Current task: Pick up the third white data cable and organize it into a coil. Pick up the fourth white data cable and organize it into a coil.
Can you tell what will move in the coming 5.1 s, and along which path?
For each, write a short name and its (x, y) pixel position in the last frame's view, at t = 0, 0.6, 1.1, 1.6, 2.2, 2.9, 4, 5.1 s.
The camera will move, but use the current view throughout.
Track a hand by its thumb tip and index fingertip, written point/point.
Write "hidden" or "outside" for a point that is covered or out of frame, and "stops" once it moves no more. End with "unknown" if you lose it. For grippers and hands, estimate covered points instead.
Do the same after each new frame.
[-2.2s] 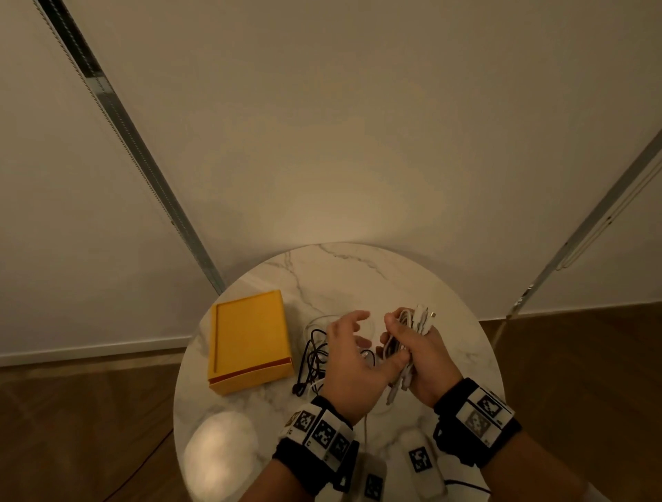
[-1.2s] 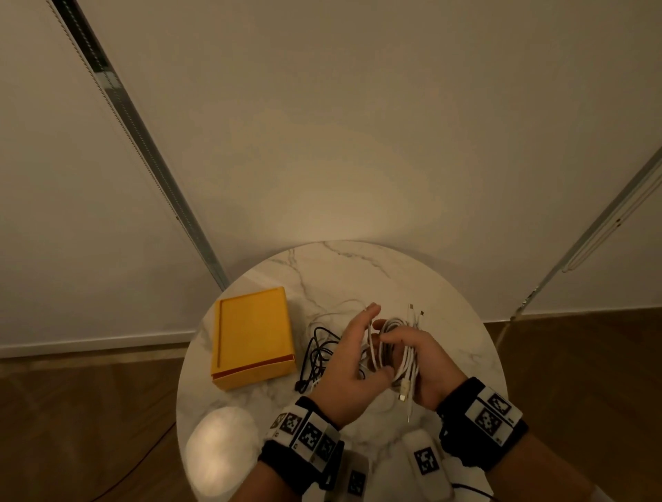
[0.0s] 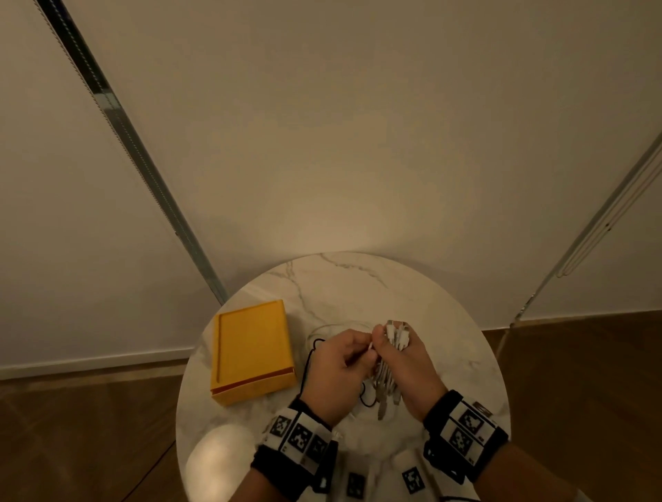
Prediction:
bundle of coiled white cables: (389, 360) (401, 365) (409, 362) (410, 362) (408, 361) (409, 369) (382, 422) (386, 278)
single white data cable: (332, 351) (332, 351) (332, 351) (332, 351) (332, 351) (332, 351) (334, 366) (344, 325)
tangled black cable: (323, 367) (323, 367) (323, 367) (323, 367) (323, 367) (323, 367) (323, 367) (348, 352)
left hand: (369, 351)/(379, 343) (389, 358)/(403, 333) (398, 374)/(418, 356) (402, 372)/(414, 358) (391, 369)/(397, 364) (380, 388)/(390, 382) (334, 422)/(336, 415) (342, 378)/(336, 367)
right hand: (373, 326)/(375, 335) (381, 326)/(380, 339) (396, 321)/(388, 334) (389, 339)/(391, 332) (389, 337)/(396, 334) (386, 361)/(394, 356) (366, 435)/(374, 431) (363, 277)/(356, 258)

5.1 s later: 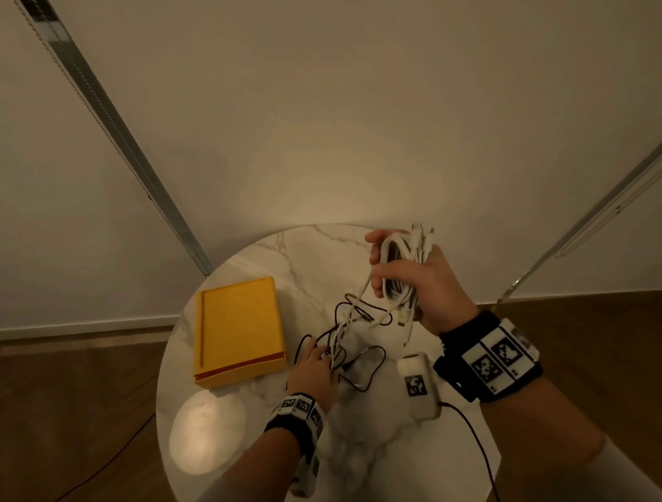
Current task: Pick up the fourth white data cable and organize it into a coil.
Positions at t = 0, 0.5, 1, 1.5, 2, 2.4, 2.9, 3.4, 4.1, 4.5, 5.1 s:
bundle of coiled white cables: (403, 269) (381, 302) (417, 337) (374, 382) (378, 324) (411, 216) (399, 245) (403, 272) (395, 328) (410, 285) (413, 256)
single white data cable: (350, 323) (346, 351) (373, 361) (386, 355) (362, 358) (374, 325) (368, 316) (367, 313) (361, 295) (377, 325) (392, 312)
tangled black cable: (349, 344) (343, 365) (342, 358) (344, 357) (342, 358) (346, 359) (361, 368) (361, 368) (361, 368) (352, 373) (350, 366)
left hand: (337, 365)/(330, 351) (343, 356)/(325, 327) (339, 372)/(339, 354) (321, 368)/(330, 350) (373, 388)/(358, 357) (363, 391)/(355, 370) (370, 316)/(366, 306) (353, 286)/(354, 289) (340, 272)/(347, 280) (349, 388)/(341, 368) (369, 390)/(380, 373)
right hand: (376, 267)/(367, 243) (357, 296)/(344, 280) (399, 338)/(409, 336) (360, 396)/(369, 380) (368, 336)/(372, 327) (391, 232)/(392, 203) (369, 254)/(366, 221) (383, 282)/(380, 261) (373, 328)/(373, 320) (387, 285)/(383, 273) (387, 254)/(384, 233)

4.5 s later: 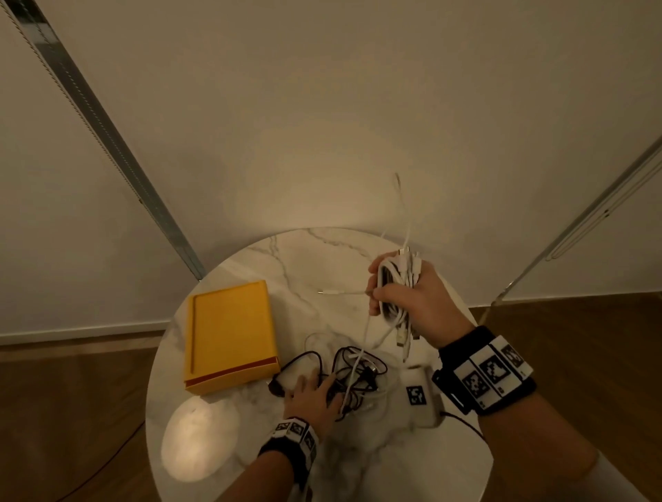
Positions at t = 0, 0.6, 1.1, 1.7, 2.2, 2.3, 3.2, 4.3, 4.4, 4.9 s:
bundle of coiled white cables: (399, 290) (401, 262) (408, 311) (358, 357) (402, 319) (402, 321) (428, 307) (404, 356) (407, 358) (419, 356)
single white data cable: (366, 331) (380, 318) (362, 370) (353, 371) (380, 351) (380, 351) (347, 357) (366, 372) (375, 364) (383, 383)
tangled black cable: (343, 378) (341, 371) (342, 389) (342, 389) (343, 378) (343, 376) (323, 425) stops
left hand: (341, 393)/(333, 373) (361, 395)/(372, 378) (332, 344)/(346, 346) (341, 337)/(346, 340) (359, 438)/(328, 379) (358, 429)/(331, 381) (322, 411)/(313, 390) (365, 341)/(362, 357) (381, 351)/(382, 346) (408, 361)/(422, 351)
right hand: (377, 291)/(373, 278) (375, 260)/(372, 239) (388, 299)/(440, 269) (343, 377)/(324, 323) (383, 318)/(392, 307) (385, 318)/(393, 308) (406, 299)/(416, 275) (381, 314)/(376, 322) (391, 306)/(381, 321) (388, 325)/(383, 321)

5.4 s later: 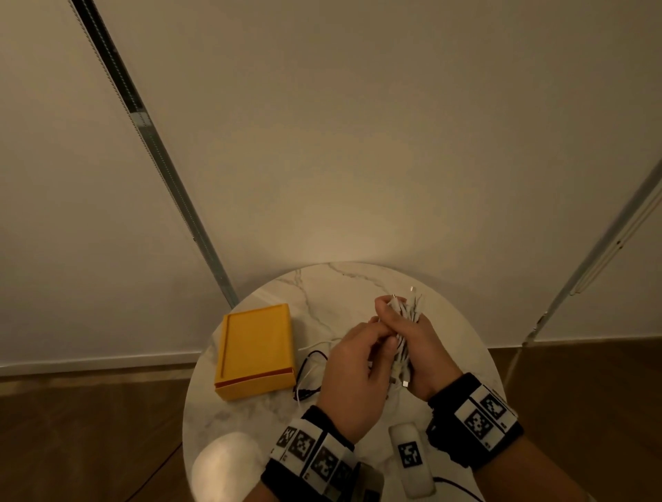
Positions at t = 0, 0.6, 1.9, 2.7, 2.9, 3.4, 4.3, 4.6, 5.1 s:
bundle of coiled white cables: (403, 335) (406, 334) (369, 353) (353, 351) (353, 353) (366, 337) (377, 332) (384, 328) (381, 334)
single white data cable: (385, 342) (376, 359) (321, 326) (326, 308) (335, 328) (344, 310) (364, 317) (377, 320) (368, 343)
left hand: (393, 336)/(404, 327) (384, 333)/(382, 345) (330, 341)/(313, 266) (342, 333)/(332, 275) (335, 316)/(333, 308) (329, 290)/(331, 306) (361, 318)/(364, 290) (369, 326)/(389, 311) (362, 333)/(373, 343)
right hand: (374, 304)/(375, 309) (386, 317)/(390, 303) (355, 353)/(336, 329) (331, 344)/(312, 318) (326, 357)/(311, 332) (345, 303)/(350, 301) (375, 286)/(358, 305) (387, 279)/(371, 303) (360, 301)/(365, 300)

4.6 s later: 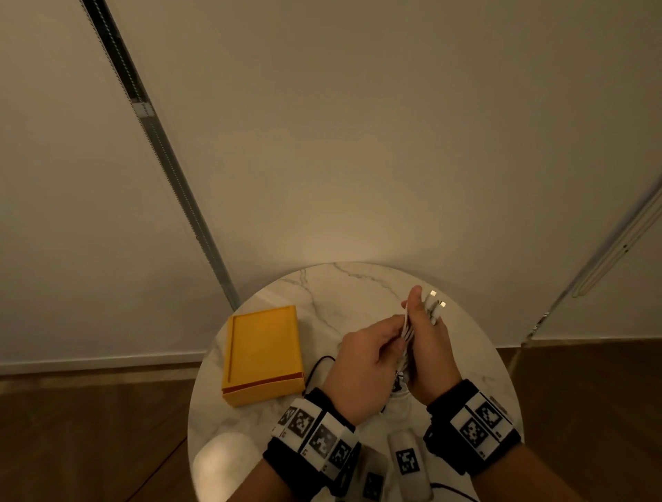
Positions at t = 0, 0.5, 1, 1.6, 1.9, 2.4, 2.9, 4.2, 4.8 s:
bundle of coiled white cables: (412, 337) (410, 344) (413, 339) (409, 340) (391, 358) (383, 360) (385, 364) (401, 343) (406, 335)
single white data cable: (404, 329) (395, 353) (378, 357) (370, 346) (370, 337) (364, 342) (354, 341) (388, 380) (391, 388)
left hand: (397, 335)/(419, 320) (389, 342)/(400, 353) (369, 323)/(367, 334) (394, 344)/(367, 301) (398, 365)/(382, 302) (374, 366)/(374, 311) (365, 374)/(361, 319) (386, 339)/(400, 329) (404, 349)/(409, 323)
right hand: (417, 287)/(394, 310) (389, 309)/(390, 307) (398, 327)/(403, 305) (393, 327)/(389, 308) (378, 349)/(352, 339) (369, 349)/(350, 346) (369, 366)/(347, 343) (379, 318)/(389, 304) (391, 319)/(376, 315)

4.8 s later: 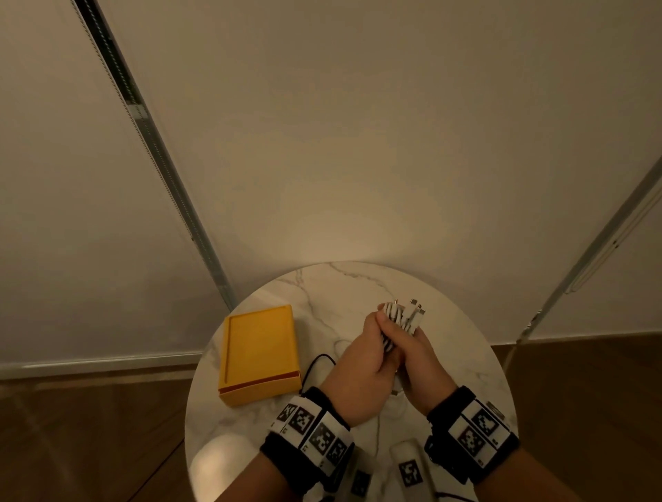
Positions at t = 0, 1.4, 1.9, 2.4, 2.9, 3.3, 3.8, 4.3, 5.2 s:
bundle of coiled white cables: (398, 331) (416, 343) (406, 347) (402, 351) (397, 366) (390, 362) (382, 370) (395, 350) (405, 341)
single white data cable: (385, 383) (394, 379) (384, 336) (380, 342) (374, 348) (368, 339) (368, 323) (369, 311) (377, 318)
left hand: (397, 345)/(401, 319) (385, 339)/(385, 365) (390, 353)/(388, 318) (394, 363)/(386, 313) (380, 396)/(376, 332) (355, 323)/(365, 328) (365, 325)/(369, 315) (357, 307)/(377, 284) (362, 317)/(369, 313)
right hand: (384, 316)/(370, 312) (403, 319)/(408, 307) (392, 327)/(387, 320) (385, 337)/(366, 328) (378, 369)/(359, 349) (363, 366)/(362, 357) (358, 387)/(352, 367) (371, 364)/(368, 341) (383, 354)/(386, 331)

